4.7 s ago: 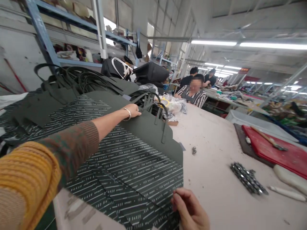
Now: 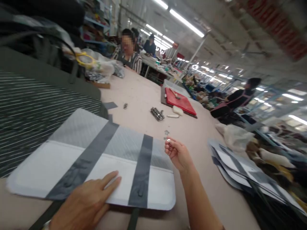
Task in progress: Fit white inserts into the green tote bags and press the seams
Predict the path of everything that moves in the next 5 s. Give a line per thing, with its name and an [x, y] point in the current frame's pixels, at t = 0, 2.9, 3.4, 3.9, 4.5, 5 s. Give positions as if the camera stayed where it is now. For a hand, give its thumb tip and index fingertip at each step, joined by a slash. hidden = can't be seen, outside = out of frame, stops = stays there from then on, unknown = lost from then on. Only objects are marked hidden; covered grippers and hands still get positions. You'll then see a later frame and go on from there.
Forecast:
green tote bag panel with white backing: [103, 160] hidden hidden [117, 165] [111, 161] [107, 159]
white-handled pressing tool: [173, 116] [168, 118] [175, 131] [186, 151] [154, 163] [156, 165]
small metal washer: [168, 141] hidden [119, 161] stops
right hand: [166, 141]/[165, 139] [165, 116]/[167, 113] [163, 108]/[162, 108] [192, 149]/[190, 148] [156, 147]/[154, 155] [155, 146]/[153, 154]

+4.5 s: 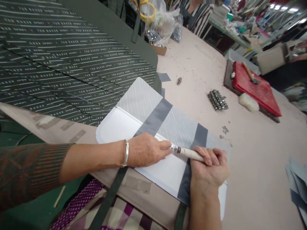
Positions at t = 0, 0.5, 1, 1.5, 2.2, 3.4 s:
green tote bag panel with white backing: [166, 142] [162, 139] [161, 139] [162, 140] [158, 135] [160, 140]
white-handled pressing tool: [194, 155] [191, 154] [181, 150] [185, 153] [166, 133] outside
left hand: [166, 156]/[169, 151] [164, 153]/[168, 152] [164, 154]/[168, 152] [162, 155]/[168, 152] [160, 153]/[161, 154] [159, 150]/[157, 151]
right hand: [224, 148]/[220, 158] [220, 146]/[217, 156] [232, 150]/[211, 156] [235, 149]/[215, 159] [160, 107]/[160, 123] outside/[169, 204]

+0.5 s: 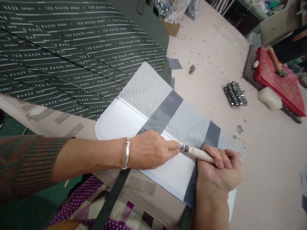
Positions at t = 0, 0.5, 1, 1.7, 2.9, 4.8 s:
green tote bag panel with white backing: [168, 135] [167, 136] [167, 137] [164, 131] [167, 138] hidden
white-handled pressing tool: [201, 155] [195, 156] [198, 158] [180, 137] outside hidden
left hand: [171, 154]/[175, 152] [171, 155]/[175, 153] [169, 156]/[175, 152] [166, 152]/[167, 154] [166, 150]/[164, 150] [246, 222]/[283, 197]
right hand: [237, 150]/[233, 161] [275, 169]/[238, 170] [270, 164]/[241, 173] [176, 103]/[171, 122] outside/[174, 208] unknown

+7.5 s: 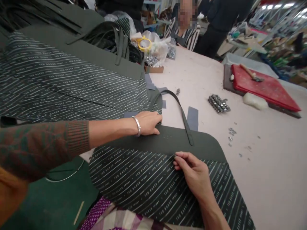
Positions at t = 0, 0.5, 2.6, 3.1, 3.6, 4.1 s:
green tote bag panel with white backing: [161, 172] [165, 170] [158, 161] [157, 156] [156, 153] [156, 149]
small metal washer: hidden hidden hidden hidden [239, 144] [179, 148]
left hand: [159, 133]/[160, 122] [165, 139]/[163, 136] unknown
right hand: [175, 157]/[175, 156] [173, 162]/[169, 160] [172, 158]/[175, 159] [244, 155]/[239, 152] [228, 147]/[231, 145] [185, 146]/[184, 153]

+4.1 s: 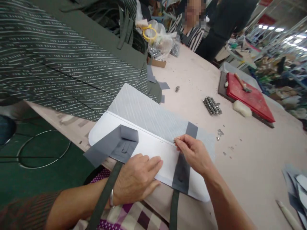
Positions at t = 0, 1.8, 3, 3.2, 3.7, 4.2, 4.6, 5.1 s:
green tote bag panel with white backing: [151, 141] hidden [159, 142] [157, 140] [155, 141] [155, 141] [156, 141] [153, 136]
white-handled pressing tool: [288, 216] [288, 216] [231, 163] [192, 152] [187, 152] [177, 149] [180, 149] [169, 133]
small metal washer: [175, 141] [163, 142] hidden hidden hidden hidden hidden hidden
right hand: [180, 140]/[178, 146] [181, 142]/[183, 136] [273, 162]/[267, 159] [220, 137]/[213, 143] [204, 134]/[201, 144] [204, 126]/[188, 135] [207, 128]/[192, 138] [148, 112]/[147, 126]

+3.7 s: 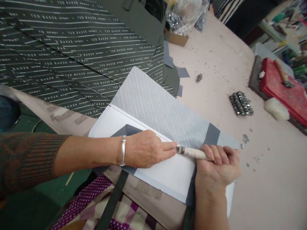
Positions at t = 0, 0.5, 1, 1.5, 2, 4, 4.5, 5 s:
green tote bag panel with white backing: [163, 137] [163, 137] [164, 138] [161, 132] [162, 132] outside outside outside
white-handled pressing tool: [199, 154] [191, 155] [195, 155] [190, 140] [186, 142] [245, 172] stops
left hand: [162, 154]/[173, 152] [164, 155]/[171, 154] [164, 155]/[171, 154] [162, 154]/[165, 154] [162, 157]/[162, 155] unknown
right hand: [236, 147]/[230, 160] [276, 159]/[233, 164] [272, 159]/[235, 166] [173, 121]/[167, 140] [158, 120]/[156, 138] unknown

